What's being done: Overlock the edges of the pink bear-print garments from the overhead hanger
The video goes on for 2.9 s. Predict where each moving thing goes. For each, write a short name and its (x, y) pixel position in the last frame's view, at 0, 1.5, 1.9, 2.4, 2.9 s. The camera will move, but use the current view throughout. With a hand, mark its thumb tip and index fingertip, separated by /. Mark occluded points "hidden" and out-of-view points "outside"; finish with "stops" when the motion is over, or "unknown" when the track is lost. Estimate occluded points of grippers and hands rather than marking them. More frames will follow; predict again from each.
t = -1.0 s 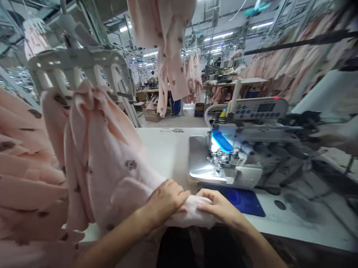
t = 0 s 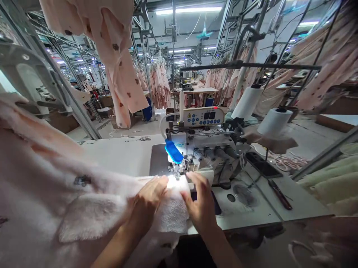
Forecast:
pink bear-print garment: (67, 197) (107, 194) (102, 197) (102, 196) (100, 194)
left hand: (163, 191)/(170, 183) (177, 221)/(187, 213) (181, 237)/(184, 223) (181, 256)/(184, 228) (171, 221)/(183, 205)
right hand: (182, 188)/(186, 174) (188, 210)/(190, 194) (185, 231)/(192, 246) (195, 235)/(190, 233) (194, 221)/(186, 218)

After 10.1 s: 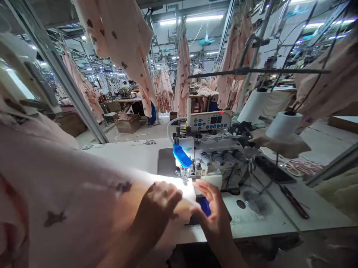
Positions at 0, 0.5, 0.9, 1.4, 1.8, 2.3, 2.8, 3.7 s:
pink bear-print garment: (73, 197) (105, 190) (110, 189) (113, 191) (115, 199) (121, 199) (120, 194) (124, 188)
left hand: (173, 190)/(176, 192) (178, 176)/(174, 181) (178, 182)/(175, 187) (186, 213)/(189, 200) (181, 227)/(189, 218) (189, 249)/(196, 230) (189, 217)/(187, 191) (172, 208)/(186, 187)
right hand: (190, 198)/(193, 181) (189, 192)/(192, 192) (190, 198)/(184, 191) (191, 208)/(193, 195) (188, 226)/(193, 237) (200, 237)/(203, 254) (204, 229)/(197, 229) (200, 202)/(194, 198)

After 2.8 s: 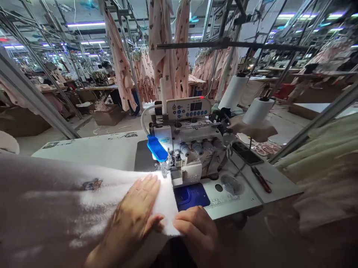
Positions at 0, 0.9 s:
pink bear-print garment: (73, 208) (82, 198)
left hand: (165, 218)/(164, 190) (149, 208)/(164, 184)
right hand: (180, 228)/(173, 229) (177, 199)/(171, 195)

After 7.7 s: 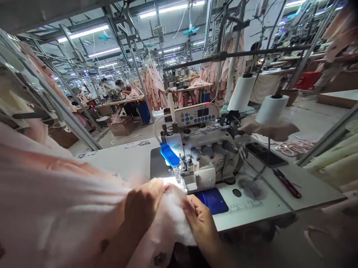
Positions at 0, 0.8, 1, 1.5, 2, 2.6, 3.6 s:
pink bear-print garment: (73, 208) (100, 199) (97, 194) (111, 200) (105, 206) (103, 208) (111, 189)
left hand: (163, 185)/(158, 196) (166, 184)/(162, 188) (169, 178)/(166, 183) (182, 217)/(184, 199) (178, 232)/(186, 219) (179, 241)/(190, 228) (175, 200)/(176, 178)
right hand: (180, 201)/(178, 209) (184, 202)/(177, 195) (185, 196)/(180, 185) (187, 212)/(189, 191) (182, 228)/(186, 241) (200, 226)/(199, 231) (200, 204)/(193, 205)

